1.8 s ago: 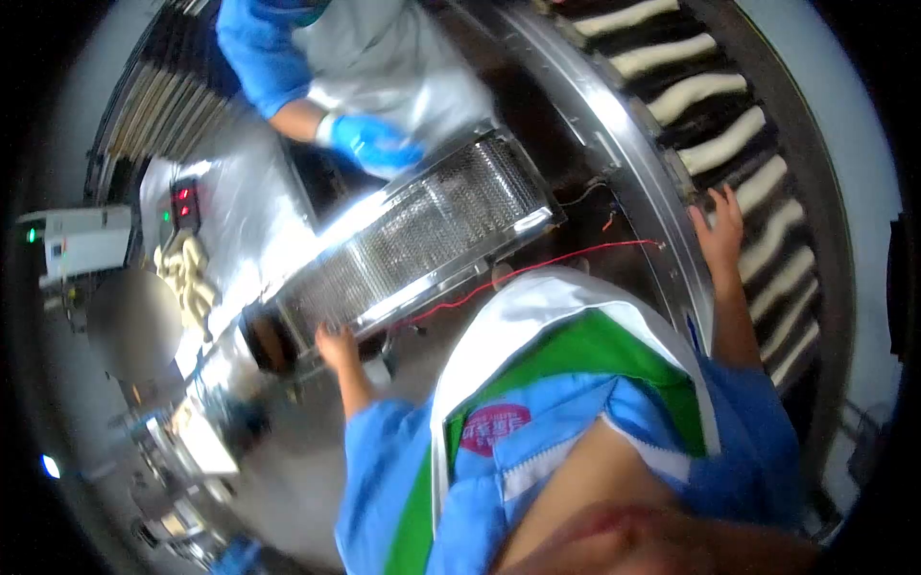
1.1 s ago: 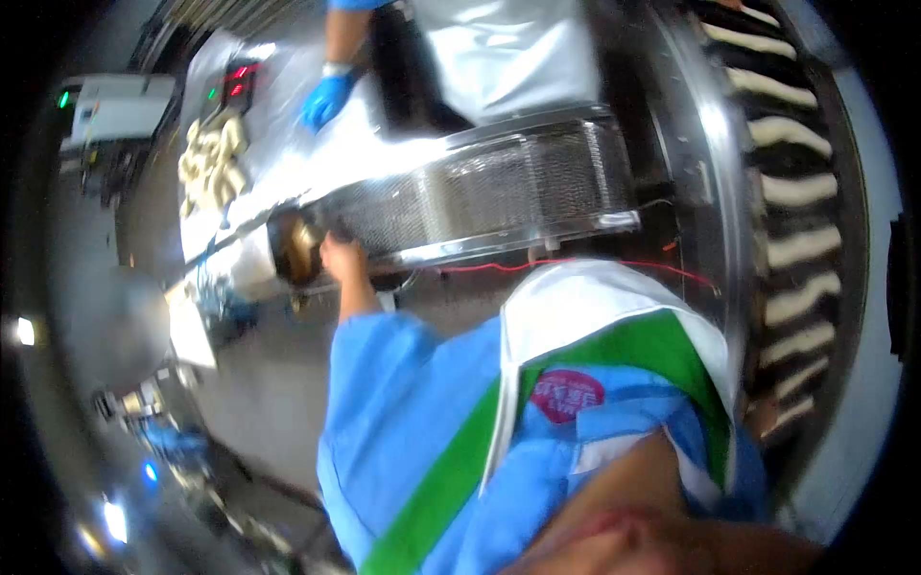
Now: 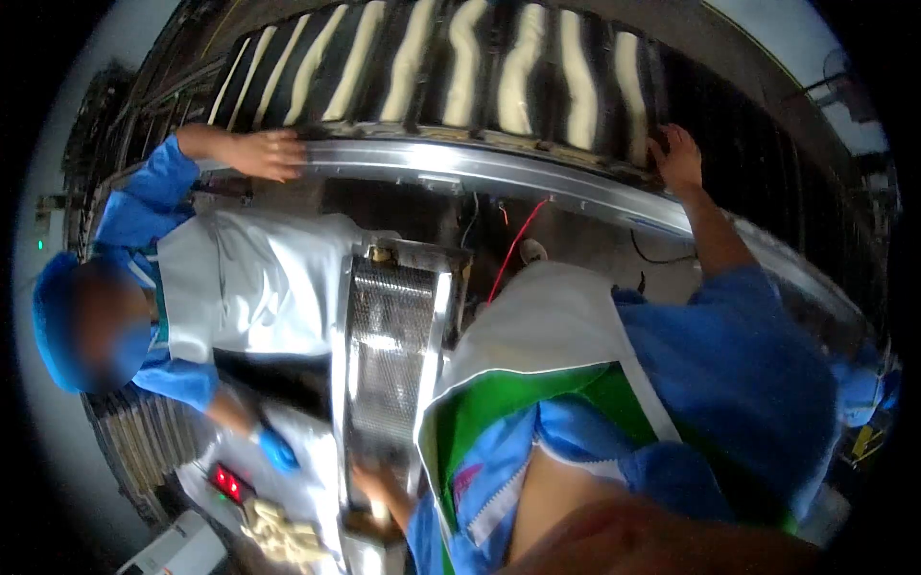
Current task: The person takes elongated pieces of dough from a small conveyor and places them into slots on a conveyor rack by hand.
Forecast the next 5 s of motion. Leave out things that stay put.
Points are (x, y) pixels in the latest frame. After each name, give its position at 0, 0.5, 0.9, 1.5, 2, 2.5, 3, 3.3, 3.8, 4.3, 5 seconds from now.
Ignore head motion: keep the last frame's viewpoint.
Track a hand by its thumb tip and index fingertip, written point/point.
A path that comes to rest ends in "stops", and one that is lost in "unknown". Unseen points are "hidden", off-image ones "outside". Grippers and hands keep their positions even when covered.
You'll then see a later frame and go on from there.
long pale dough piece: (378, 506) (322, 522) (273, 275) (475, 134) (636, 141) (679, 134) (669, 124) (645, 96) (599, 76) (373, 27) (373, 27)
long pale dough piece: hidden hidden hidden hidden hidden hidden hidden hidden hidden (374, 505) (333, 504)
left hand: (376, 462)/(352, 463) (316, 489)/(301, 499) (175, 361)/(164, 357) (516, 94)/(464, 39) (617, 161)/(613, 121) (538, 198)/(535, 174) (438, 346)/(426, 340) (420, 385)/(407, 383) (404, 455)/(389, 460) (380, 484)/(364, 481) (297, 535)/(277, 539)
right hand: (651, 140)/(664, 125) (633, 136)/(645, 121) (577, 133)/(587, 106) (590, 79)/(563, 87) (666, 95)/(659, 95) (676, 139)/(684, 112) (660, 147)/(664, 114) (630, 125)/(635, 108) (586, 107)/(588, 80) (625, 164)/(634, 135) (605, 153)/(610, 118)

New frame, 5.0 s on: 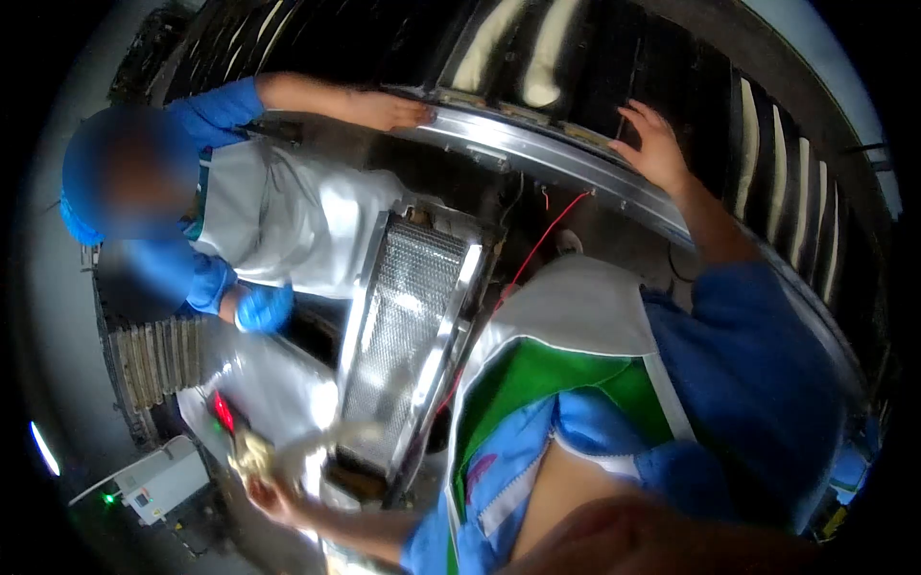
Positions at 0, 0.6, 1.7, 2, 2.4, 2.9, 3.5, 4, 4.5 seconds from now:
long pale dough piece: (305, 447) (533, 17) (483, 42) stops
left hand: (265, 469)/(249, 472) (506, 64)/(493, 51) (405, 432)/(393, 437) (396, 439)/(383, 447) (391, 448)/(380, 455) (383, 454)/(370, 463) (375, 450)/(360, 463) (377, 460)/(363, 472) (365, 444)/(348, 440)
right hand: (617, 143)/(625, 108) (652, 181)/(652, 146) (587, 156)/(607, 135) (603, 160)/(616, 130) (600, 159)/(612, 129) (579, 149)/(591, 116) (565, 150)/(578, 116) (536, 137)/(548, 98) (531, 146)/(542, 109)

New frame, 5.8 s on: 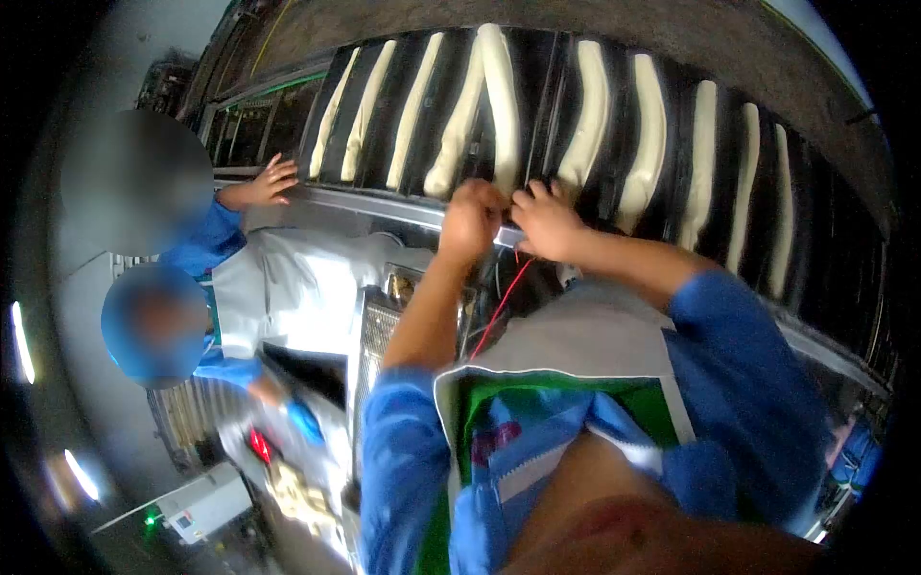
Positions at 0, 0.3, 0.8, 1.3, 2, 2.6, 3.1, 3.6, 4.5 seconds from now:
long pale dough piece: (502, 108) (512, 107) (382, 100) (382, 100) (382, 100) (382, 100) (382, 100) hidden hidden
long pale dough piece: hidden hidden hidden hidden hidden hidden (363, 494) (363, 493) (294, 385)
left hand: (490, 208)/(490, 195) (495, 181)/(488, 168) (421, 215)/(411, 198) (366, 348)/(351, 344) (383, 445)/(369, 448) (387, 469)/(378, 478) (393, 483)/(384, 491) (369, 475)/(358, 473) (235, 444)/(230, 436)
right hand: (526, 244)/(519, 216) (525, 232)/(517, 210) (539, 138)/(536, 120) (775, 219)/(793, 228) (718, 163)/(736, 171) (640, 171)/(664, 164) (643, 175)/(663, 159) (635, 216)/(652, 200) (540, 232)/(558, 212)

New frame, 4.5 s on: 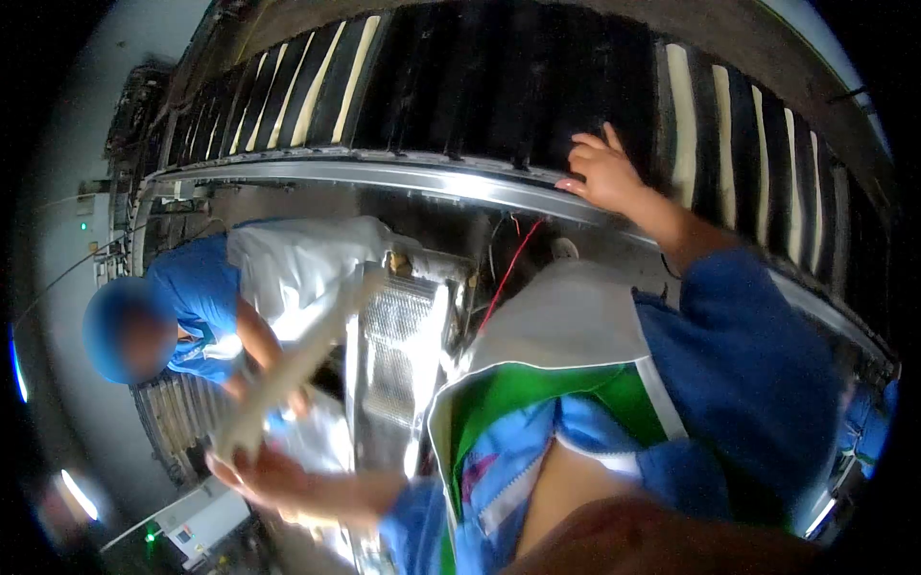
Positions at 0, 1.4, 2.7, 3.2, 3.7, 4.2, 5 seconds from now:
long pale dough piece: (295, 367) (456, 73) stops
long pale dough piece: hidden (354, 499) (362, 492) (373, 466) (348, 462) (296, 507) (283, 493)
left hand: (226, 444)/(219, 435) (399, 387)/(390, 382) (386, 453)/(367, 456) (385, 446)/(376, 443) (361, 455)/(348, 457) (277, 519)/(274, 520) (323, 488)/(319, 486)
right hand: (563, 187)/(578, 169) (532, 192)/(548, 170) (519, 196)/(543, 166) (507, 188)/(529, 159) (499, 193)/(524, 165) (495, 190)/(521, 164) (503, 183)/(526, 152)

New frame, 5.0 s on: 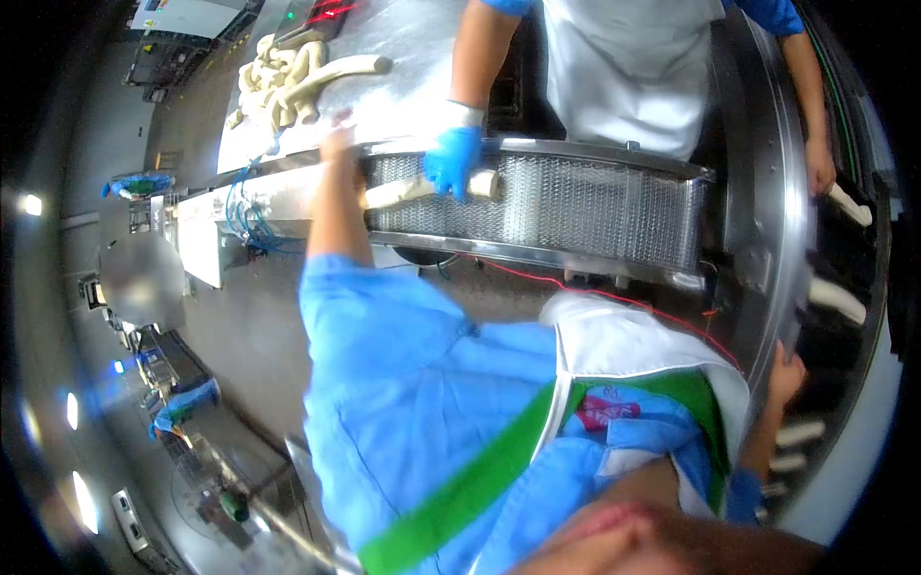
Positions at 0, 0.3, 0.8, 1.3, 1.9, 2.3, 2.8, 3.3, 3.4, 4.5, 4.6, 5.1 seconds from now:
long pale dough piece: hidden hidden hidden hidden (371, 197) (360, 149) (856, 249) (838, 366) (838, 363) (840, 314) stops
left hand: (355, 122)/(352, 113) (418, 200)/(409, 183) (410, 224)/(395, 205) (399, 234)/(382, 218) (407, 199)/(408, 174) (375, 138)/(350, 126) unknown
right hand: (780, 343)/(791, 358) (781, 344)/(793, 356) (779, 341)/(792, 352) (781, 339)/(796, 351) (782, 327)/(796, 341) (781, 342)/(793, 353) (775, 351)/(788, 352) (779, 363)/(788, 357) (778, 364)/(790, 357) (771, 360)/(790, 363) (774, 355)/(792, 360) (781, 342)/(799, 341)

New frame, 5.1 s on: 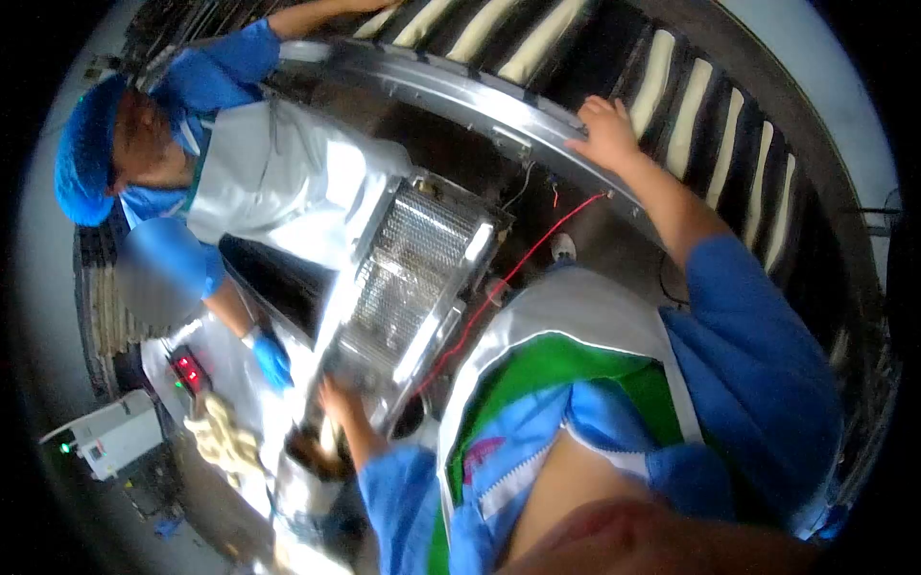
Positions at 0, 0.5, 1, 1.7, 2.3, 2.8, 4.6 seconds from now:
long pale dough piece: (330, 428) (372, 188) (583, 19) (508, 15) (424, 4) (424, 4) hidden
left hand: (341, 387)/(324, 376) (201, 294)/(175, 305) (535, 69)/(528, 50) (485, 53)/(468, 54) (390, 301)/(372, 300) (385, 351)/(363, 351) (341, 399)/(329, 400)
right hand: (572, 143)/(582, 113) (546, 133)/(551, 102) (565, 121)/(561, 97) (716, 140)/(720, 126) (717, 156)/(729, 147) (685, 153)/(702, 143) (649, 152)/(659, 137)

